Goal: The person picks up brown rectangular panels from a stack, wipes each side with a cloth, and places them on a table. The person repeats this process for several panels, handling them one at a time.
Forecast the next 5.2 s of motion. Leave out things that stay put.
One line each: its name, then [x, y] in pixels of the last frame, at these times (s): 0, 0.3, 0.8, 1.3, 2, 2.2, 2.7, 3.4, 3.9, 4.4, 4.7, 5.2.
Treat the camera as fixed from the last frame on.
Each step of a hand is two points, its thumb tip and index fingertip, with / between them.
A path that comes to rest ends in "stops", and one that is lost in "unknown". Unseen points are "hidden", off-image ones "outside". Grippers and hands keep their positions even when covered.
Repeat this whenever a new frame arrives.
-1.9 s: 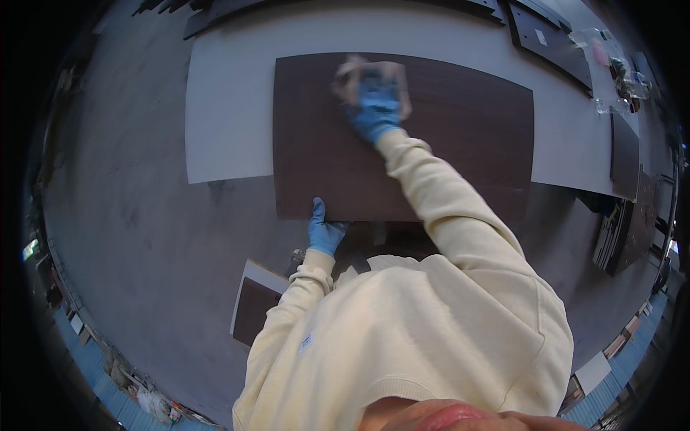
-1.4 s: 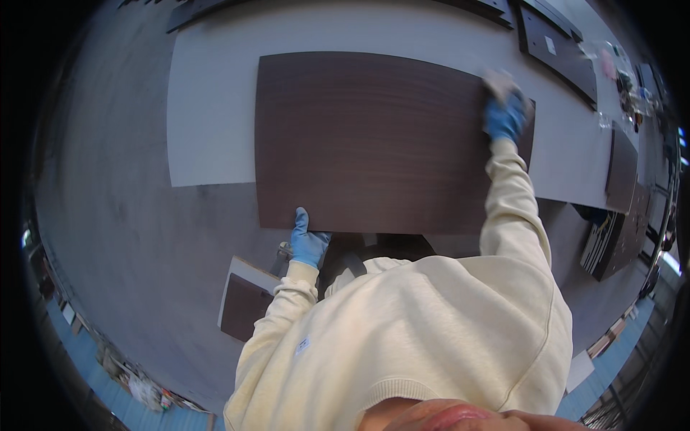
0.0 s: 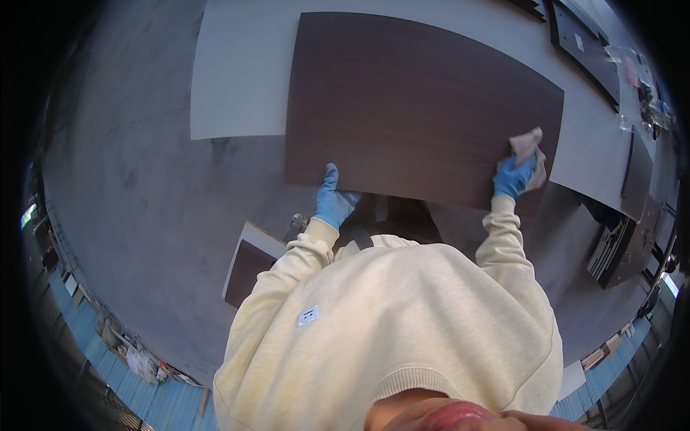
beige wiping cloth: [528, 157] [359, 95] [470, 154] [522, 169] [419, 159] [529, 191] [584, 149] [580, 154] stops
large brown panel: [423, 113] [419, 114] [423, 119] [423, 118] [430, 117] [420, 111] [416, 111] [484, 122] [498, 101] [508, 83] [515, 141] [597, 247]
left hand: [327, 165]/[345, 162] [266, 182]/[306, 158] [264, 172]/[303, 159] [263, 169]/[307, 156] [261, 165]/[296, 154] [270, 158]/[287, 154] [289, 163]/[307, 156] [315, 149]/[318, 135] [222, 108]/[269, 77] [369, 81]/[417, 83] [375, 104]/[411, 101] [529, 181]/[537, 183]
right hand: [516, 154]/[525, 145] [331, 116]/[341, 96] [468, 178]/[471, 162] [506, 164]/[518, 158] [416, 184]/[415, 169] [520, 203]/[532, 192] [572, 140]/[591, 139] [521, 206]/[532, 177] [598, 161]/[629, 145] [631, 155]/[657, 161] [635, 222]/[642, 226] [628, 300]/[621, 301]

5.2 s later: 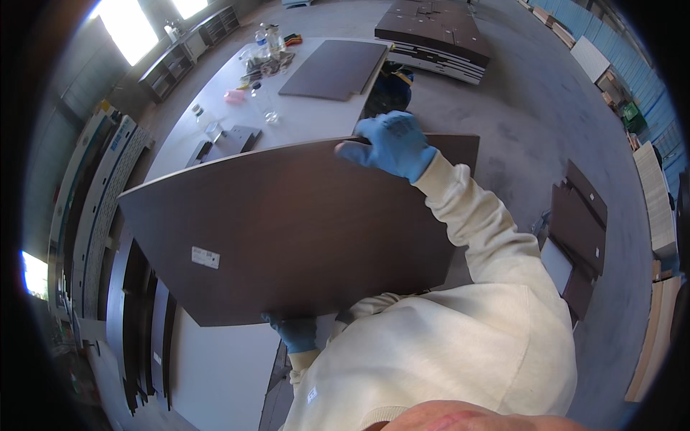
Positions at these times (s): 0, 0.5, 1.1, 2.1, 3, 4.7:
large brown panel: [302, 232] [443, 146] [502, 99] [474, 45] [399, 18] outside
left hand: [266, 311]/[281, 286] [369, 181]/[390, 184] [443, 96]/[456, 109] [450, 52]/[456, 62] [380, 36]/[386, 41] [334, 2]/[338, 6]
right hand: [338, 154]/[368, 143] [486, 103]/[498, 113] [539, 93]/[546, 106] [507, 41]/[512, 47] outside/[408, 2] outside

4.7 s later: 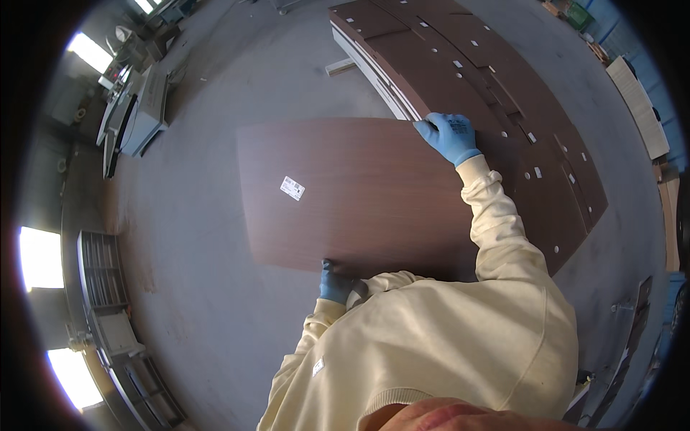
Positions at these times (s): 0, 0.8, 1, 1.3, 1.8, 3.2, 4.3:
large brown panel: [367, 199] [318, 63] [326, 46] [347, 34] [371, 34] [380, 41] [383, 45]
left hand: [323, 259]/[342, 254] [283, 104]/[298, 108] [287, 71]/[305, 80] [306, 50]/[314, 59] [337, 35]/[339, 43] [340, 26]/[342, 30] [345, 31]/[338, 27]
right hand: [416, 122]/[430, 128] [361, 22]/[369, 28] [375, 14]/[382, 22] [394, 16]/[398, 23] [410, 28]/[412, 34] [385, 59]/[391, 61] [389, 80]/[381, 86]

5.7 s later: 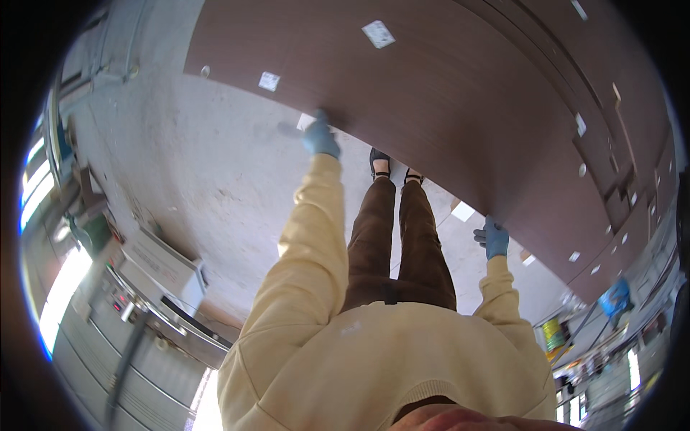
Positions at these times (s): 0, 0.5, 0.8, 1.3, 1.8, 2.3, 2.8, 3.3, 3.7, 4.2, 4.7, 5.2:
large brown panel: [453, 113] [425, 103] [438, 100] [430, 94] [424, 89] [451, 83] stops
left hand: [314, 108]/[311, 114] [333, 114]/[339, 115] [331, 116]/[333, 116] [332, 116]/[332, 117] [336, 117]/[337, 116] [329, 115]/[333, 116] [450, 278]/[460, 272] [471, 376]/[460, 368] [488, 357]/[485, 346] [535, 366]/[534, 359] [567, 350]/[565, 345] [607, 337]/[605, 332]
right hand: [488, 212]/[485, 222] [438, 41]/[459, 17] [460, 26]/[489, 8] [459, 29]/[489, 11] [467, 64]/[497, 51] [467, 87]/[496, 80] [517, 263]/[521, 231] [500, 361]/[500, 347] [503, 355]/[504, 346] [468, 342]/[462, 339] [530, 340]/[524, 339] [576, 325]/[574, 324]

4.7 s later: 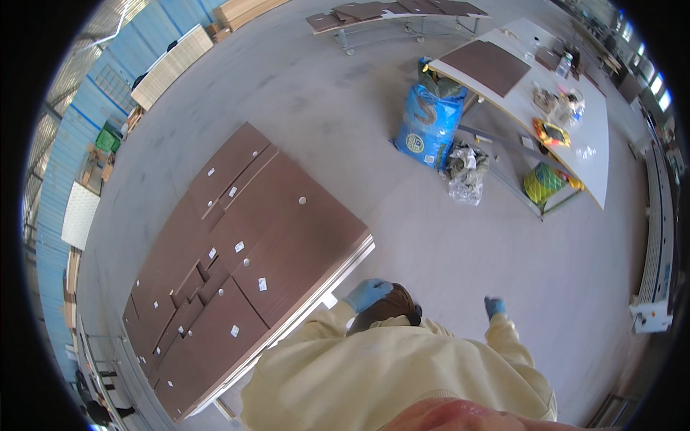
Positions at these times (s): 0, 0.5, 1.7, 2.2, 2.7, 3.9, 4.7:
left hand: [389, 286]/[390, 288] [380, 155]/[382, 165] [321, 54]/[322, 58] [353, 35]/[353, 40] [376, 20]/[375, 24] [430, 11]/[429, 13] [440, 14]/[439, 16]
right hand: [482, 298]/[487, 304] [461, 193]/[463, 197] [385, 80]/[388, 87] [403, 65]/[408, 68] [413, 37]/[416, 44] [461, 19]/[464, 24] [465, 19]/[468, 23]

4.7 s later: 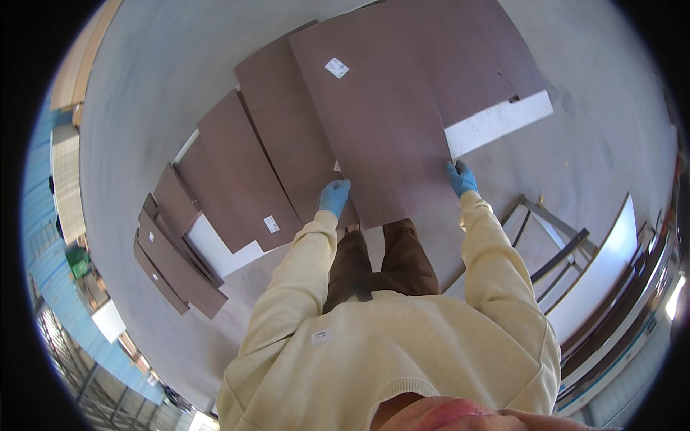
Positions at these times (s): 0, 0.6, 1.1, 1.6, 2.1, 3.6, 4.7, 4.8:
medium brown panel: [377, 119] [369, 121] [299, 177] [184, 262] [179, 273] stops
narrow brown panel: [243, 172] [243, 172] [243, 172] [243, 172] [243, 172] [241, 177] [157, 297] [158, 299]
left hand: [348, 180]/[346, 183] [341, 169]/[349, 185] [282, 201]/[294, 209] [191, 284]/[205, 287] [192, 300]/[204, 305] [252, 221]/[258, 230] [170, 322]/[181, 324] [169, 323]/[179, 326]
right hand: [447, 162]/[457, 163] [446, 168]/[451, 185] [398, 217]/[397, 223] [228, 259]/[235, 262] [204, 280]/[215, 281] [303, 233]/[305, 237] [239, 290]/[245, 287] [239, 292]/[245, 289]

